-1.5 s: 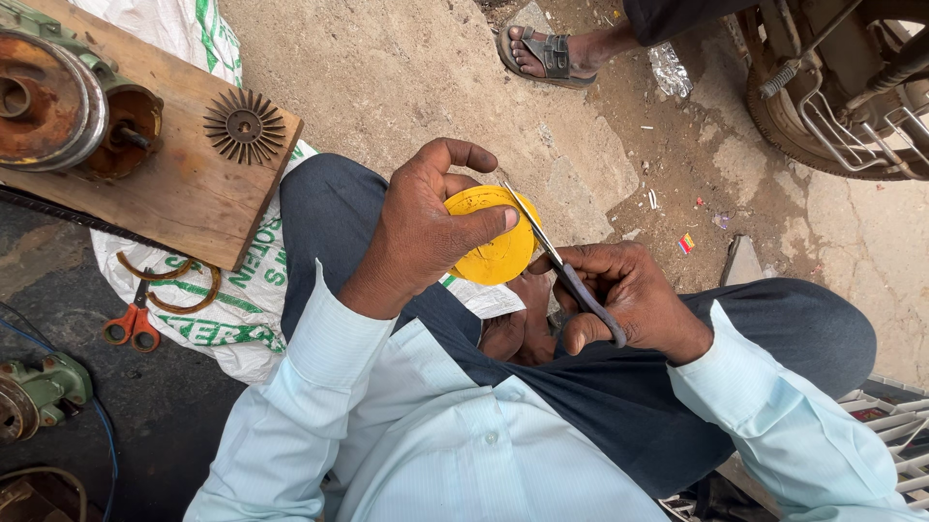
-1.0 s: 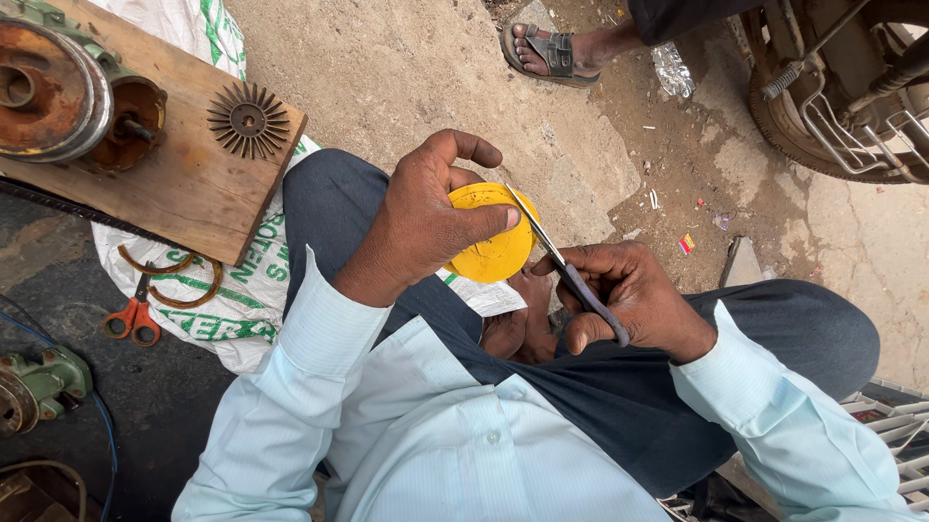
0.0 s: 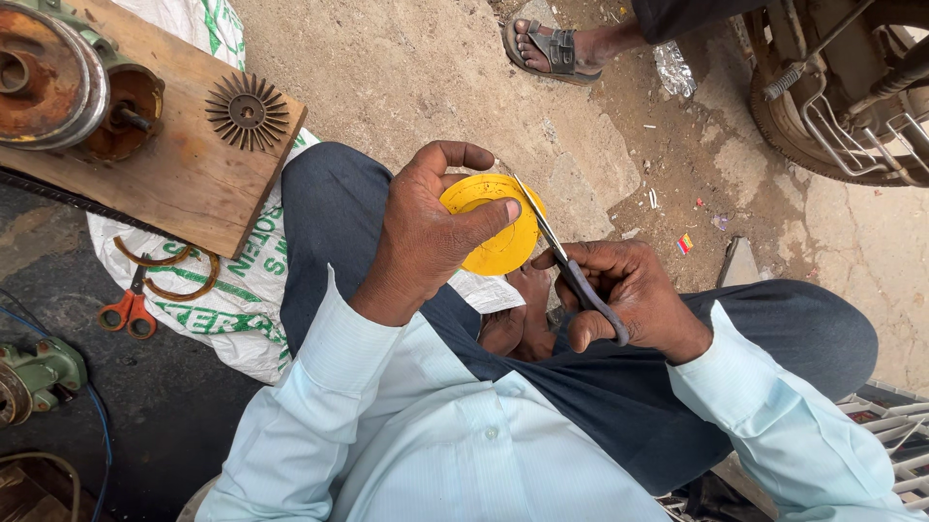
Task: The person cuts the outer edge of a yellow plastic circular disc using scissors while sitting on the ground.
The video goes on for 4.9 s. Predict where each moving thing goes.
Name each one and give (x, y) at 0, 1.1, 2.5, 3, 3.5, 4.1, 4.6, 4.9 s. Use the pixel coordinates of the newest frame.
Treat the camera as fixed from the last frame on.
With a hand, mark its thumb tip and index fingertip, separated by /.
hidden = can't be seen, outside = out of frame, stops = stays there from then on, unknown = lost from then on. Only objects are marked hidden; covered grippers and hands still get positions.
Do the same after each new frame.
left hand: (513, 210)/(490, 161) (518, 213)/(497, 161) (518, 225)/(508, 173) (511, 215)/(491, 150) (506, 207)/(480, 145) (512, 205)/(489, 149) (523, 212)/(504, 153) (525, 210)/(503, 153)

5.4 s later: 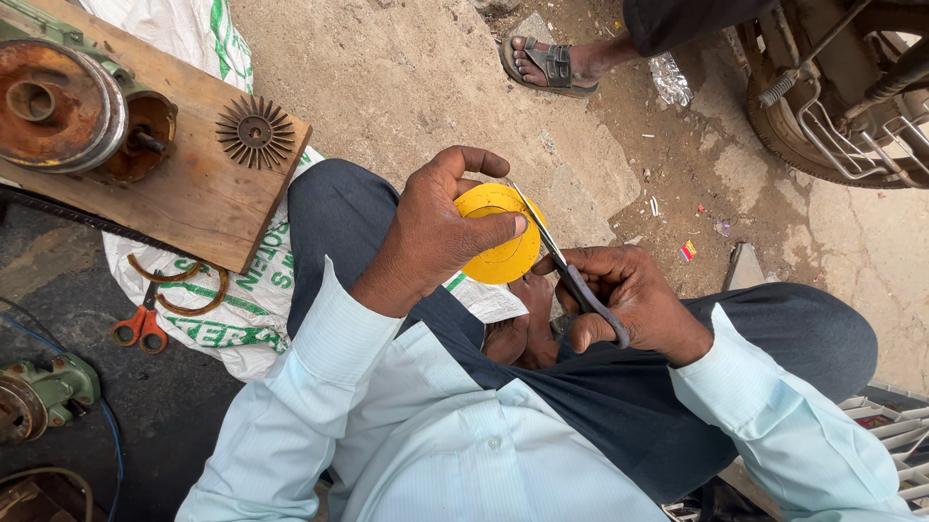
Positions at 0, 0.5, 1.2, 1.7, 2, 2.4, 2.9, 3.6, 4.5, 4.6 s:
yellow plastic disc: (496, 233) (499, 237) (494, 234) (498, 237) (495, 235) (494, 236) (489, 227) (501, 202) (497, 209) (497, 210)
left hand: (521, 226)/(503, 171) (524, 229)/(506, 176) (514, 220)/(495, 167) (522, 222)/(502, 166) (517, 220)/(498, 163) (517, 224)/(502, 160) (453, 213)/(459, 155) (518, 256)/(512, 238) (521, 212)/(520, 219) (522, 213)/(521, 220)
right hand: (579, 346)/(538, 272) (580, 350)/(538, 275) (572, 356)/(539, 270) (581, 357)/(538, 275) (576, 355)/(539, 273) (583, 355)/(539, 273) (577, 359)/(540, 275) (561, 342)/(546, 257) (569, 361)/(538, 264) (572, 363)/(539, 265)

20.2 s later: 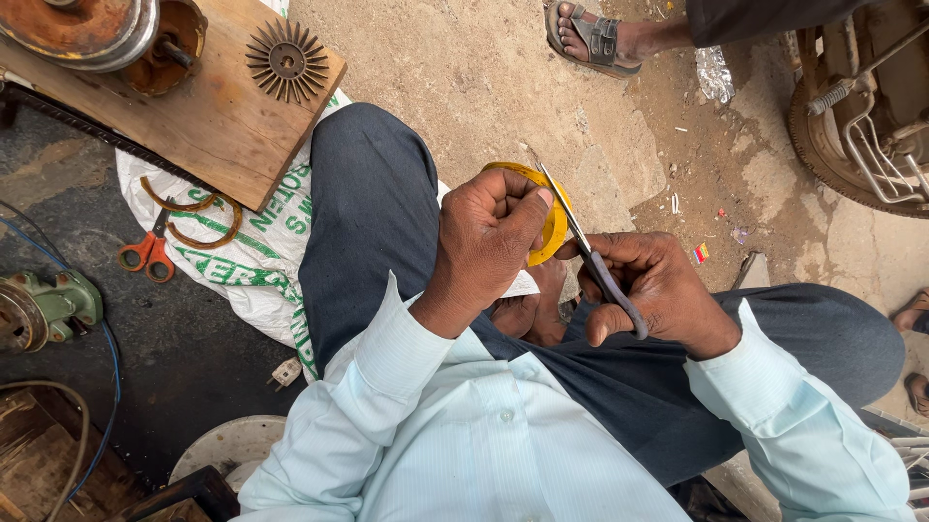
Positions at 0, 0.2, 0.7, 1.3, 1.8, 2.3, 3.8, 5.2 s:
yellow plastic disc: (528, 209) (529, 209) (521, 221) (521, 232) (519, 231) (517, 220) (510, 218) (516, 228)
left hand: (545, 196)/(542, 206) (545, 192)/(542, 203) (524, 191)/(509, 113) (523, 173)/(506, 107) (522, 174)/(502, 109) (516, 179)/(497, 115) (514, 176)/(498, 101) (523, 183)/(523, 115)
right hand: (596, 339)/(563, 255) (598, 338)/(563, 256) (618, 345)/(564, 262) (612, 352)/(560, 264) (611, 345)/(560, 267) (606, 345)/(562, 262) (612, 348)/(565, 265) (622, 348)/(570, 265)

